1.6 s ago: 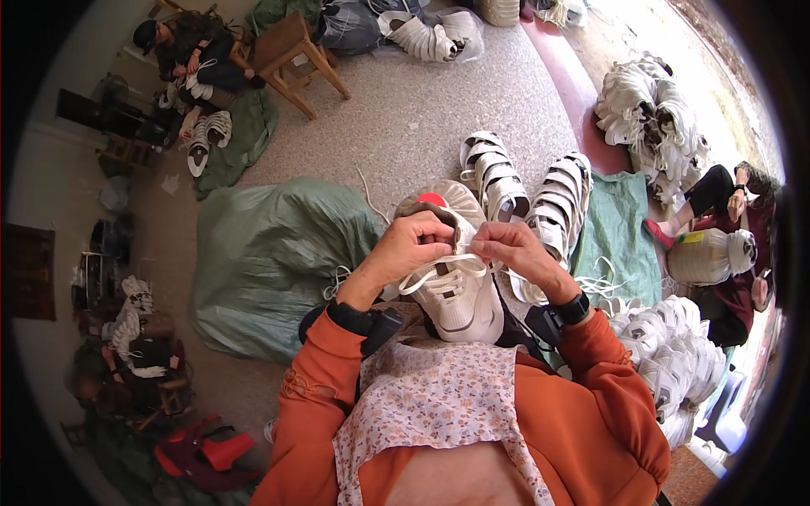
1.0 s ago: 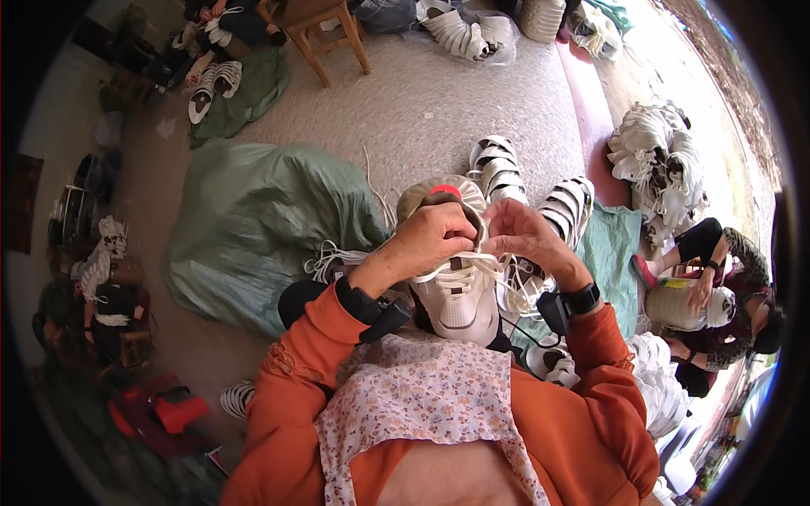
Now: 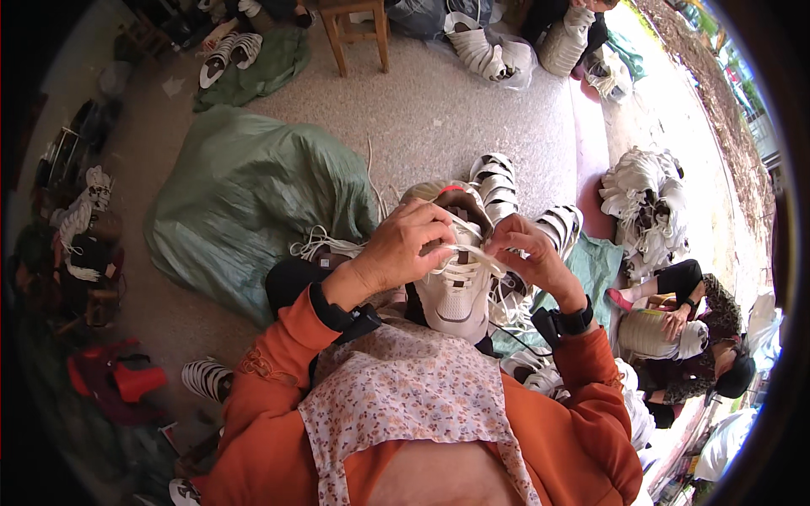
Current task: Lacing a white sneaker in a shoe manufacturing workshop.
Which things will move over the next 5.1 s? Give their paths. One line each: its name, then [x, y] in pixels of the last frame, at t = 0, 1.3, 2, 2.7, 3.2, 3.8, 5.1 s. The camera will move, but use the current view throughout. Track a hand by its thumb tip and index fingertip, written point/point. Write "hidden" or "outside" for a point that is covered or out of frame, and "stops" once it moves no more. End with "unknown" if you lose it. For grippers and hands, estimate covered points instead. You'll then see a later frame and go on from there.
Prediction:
white shoelace: [466, 256] [458, 243] [428, 252] [445, 257] [443, 257] [463, 262] [465, 257]
left hand: [447, 250]/[449, 237] [301, 187]/[318, 187] [325, 200]/[339, 188] [430, 246]/[428, 251] [443, 239]/[426, 248] [451, 253]/[445, 244] [435, 275]/[434, 259]
right hand: [502, 254]/[494, 245] [518, 246]/[515, 235] [465, 252]/[464, 246] [454, 244]/[448, 235] [454, 244]/[448, 233] [456, 235]/[459, 229] [509, 273]/[505, 263]

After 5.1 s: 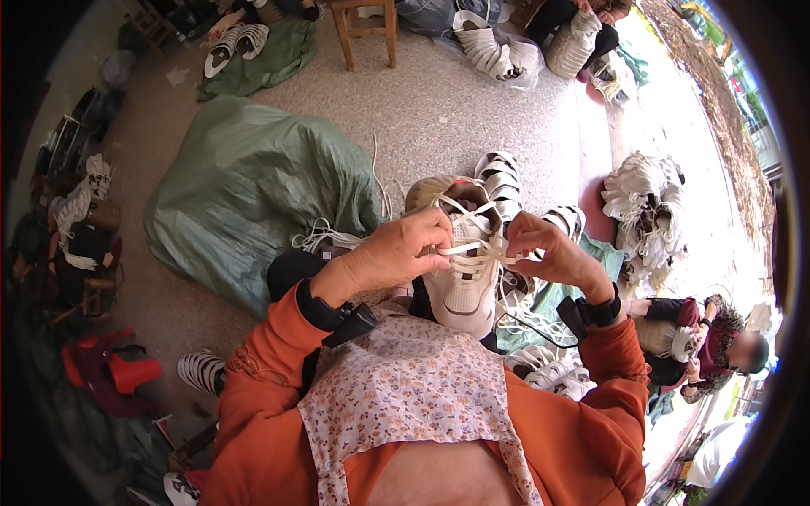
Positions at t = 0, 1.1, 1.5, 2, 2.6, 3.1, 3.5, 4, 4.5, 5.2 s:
white sneaker upper: [463, 271] [466, 271] [460, 266] [463, 270] [546, 280] [627, 301] [602, 254] [577, 255] [527, 259] [500, 284]
white sneaker upper: hidden hidden hidden hidden [462, 290] [357, 141] [341, 130] [432, 274] [439, 256] [443, 264]
white shoelace: [473, 250] [473, 252] [459, 256] [465, 255] [590, 293] [596, 281] [601, 273] [605, 265] [560, 277] [500, 292]
left hand: [443, 268]/[442, 252] [436, 281]/[439, 265] [413, 276]/[430, 254] [456, 195]/[452, 202] [467, 232]/[467, 233] [319, 140]/[339, 136] [324, 147]/[356, 141] [435, 208]/[445, 199] [466, 212]/[464, 204] [458, 209]/[447, 204]
right hand: [516, 268]/[513, 259] [510, 254]/[514, 246] [504, 287]/[498, 275] [503, 224]/[487, 218] [544, 246]/[522, 225] [647, 272]/[622, 232] [615, 249]/[595, 226] [579, 257]/[560, 243] [544, 273]/[527, 260] [515, 242]/[506, 246]

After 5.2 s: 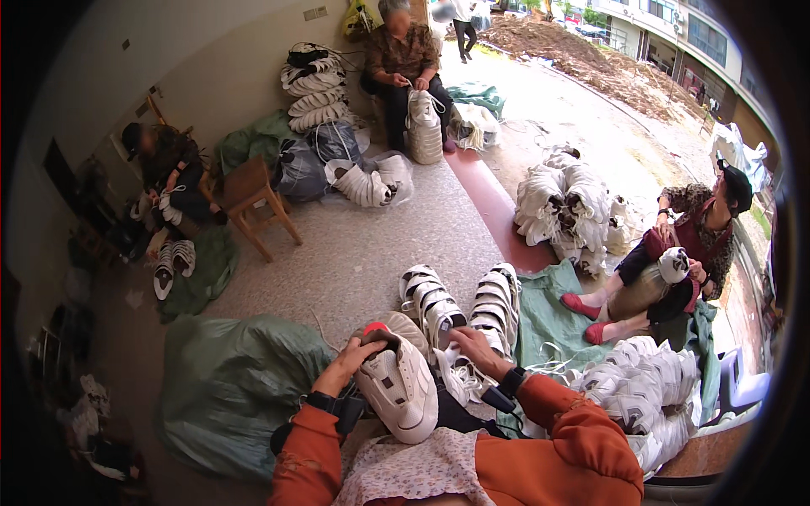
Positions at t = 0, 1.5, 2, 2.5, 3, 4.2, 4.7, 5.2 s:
white sneaker upper: [399, 386] [396, 385] [399, 382] [398, 384] [409, 380] [416, 371] [414, 374] [409, 372]
left hand: [382, 341]/[378, 340] [375, 330]/[371, 324] [384, 328]/[378, 331] [375, 330]/[376, 327] [384, 322]/[380, 325] [391, 323]/[387, 324] [388, 325]/[386, 323] [384, 324]/[381, 320]
right hand: [451, 334]/[449, 341] [383, 330]/[377, 324] [387, 325]/[387, 327] [382, 342]/[382, 329] [397, 339]/[390, 324] [403, 324]/[399, 313] [402, 328]/[398, 315] [397, 325]/[392, 316]

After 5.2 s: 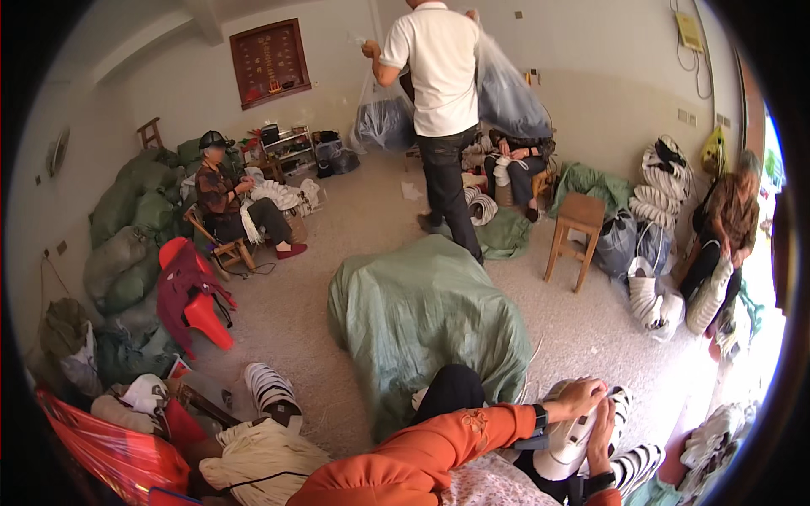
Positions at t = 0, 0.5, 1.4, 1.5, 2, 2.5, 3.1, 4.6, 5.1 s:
white sneaker upper: [568, 440] [572, 440] [572, 442] [571, 443] [570, 443] [568, 431] [571, 439] [550, 440] [569, 440]
right hand: [606, 402]/[604, 395] [609, 403]/[606, 396] [607, 407]/[606, 398] [606, 407]/[606, 398] [607, 404]/[607, 396] [570, 447]/[557, 434] outside outside [649, 481]/[641, 478]

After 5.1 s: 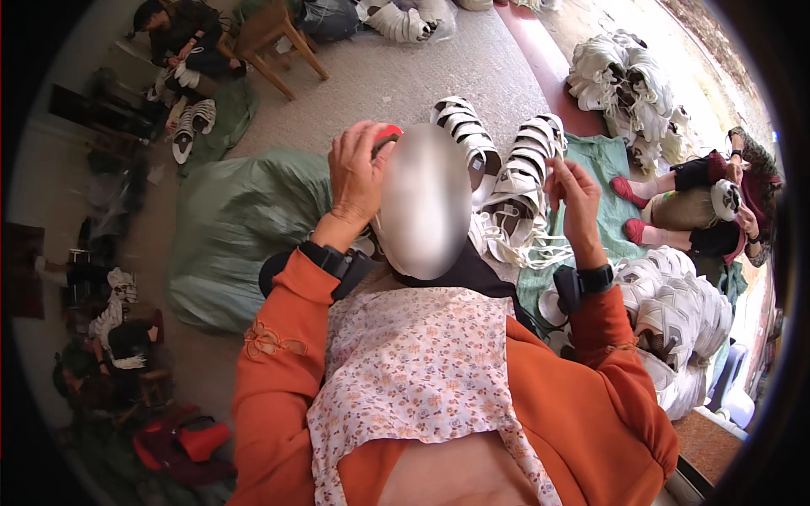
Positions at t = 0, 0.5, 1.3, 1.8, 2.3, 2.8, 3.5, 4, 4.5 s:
white sneaker upper: [418, 206] [393, 191] [417, 209] [417, 206] [417, 206] [419, 208] [394, 204] stops
white shoelace: hidden hidden hidden hidden [555, 250] [550, 251] [498, 213] [328, 216] [291, 270]
left hand: [389, 144]/[381, 126] [463, 234]/[471, 200] [424, 202]/[429, 175] [422, 200]/[427, 174] [423, 202]/[425, 176] [424, 199]/[428, 176] [494, 258]/[495, 186] [187, 321]/[209, 334] [150, 336]/[158, 339]
right hand: [562, 165]/[548, 168] [525, 156]/[511, 152] [631, 144]/[623, 140] [607, 157]/[606, 157] [515, 261]/[518, 236] [556, 235]/[553, 233] [498, 188]/[484, 178] [565, 128]/[564, 131] [558, 176]/[546, 175]

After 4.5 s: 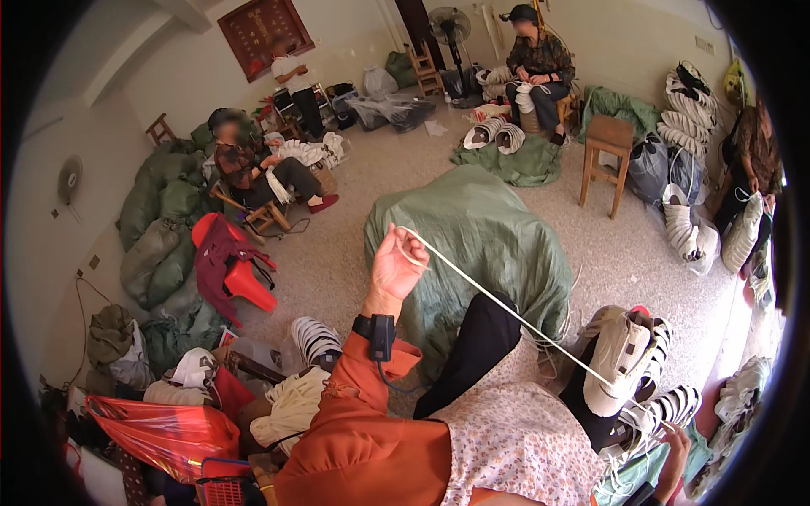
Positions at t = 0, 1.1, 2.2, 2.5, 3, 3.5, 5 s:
white sneaker upper: [618, 362] [618, 362] [613, 371] [607, 376] [613, 373] [615, 371] [617, 367]
white shoelace: [521, 321] [546, 387] [658, 325] [651, 318] [643, 336] [637, 328] [633, 331]
left hand: [389, 223]/[397, 235] [346, 223]/[360, 217] [635, 338]/[634, 322] [638, 341]/[634, 330] [637, 341]/[638, 323] [634, 338]/[638, 319] [615, 329]/[620, 324]

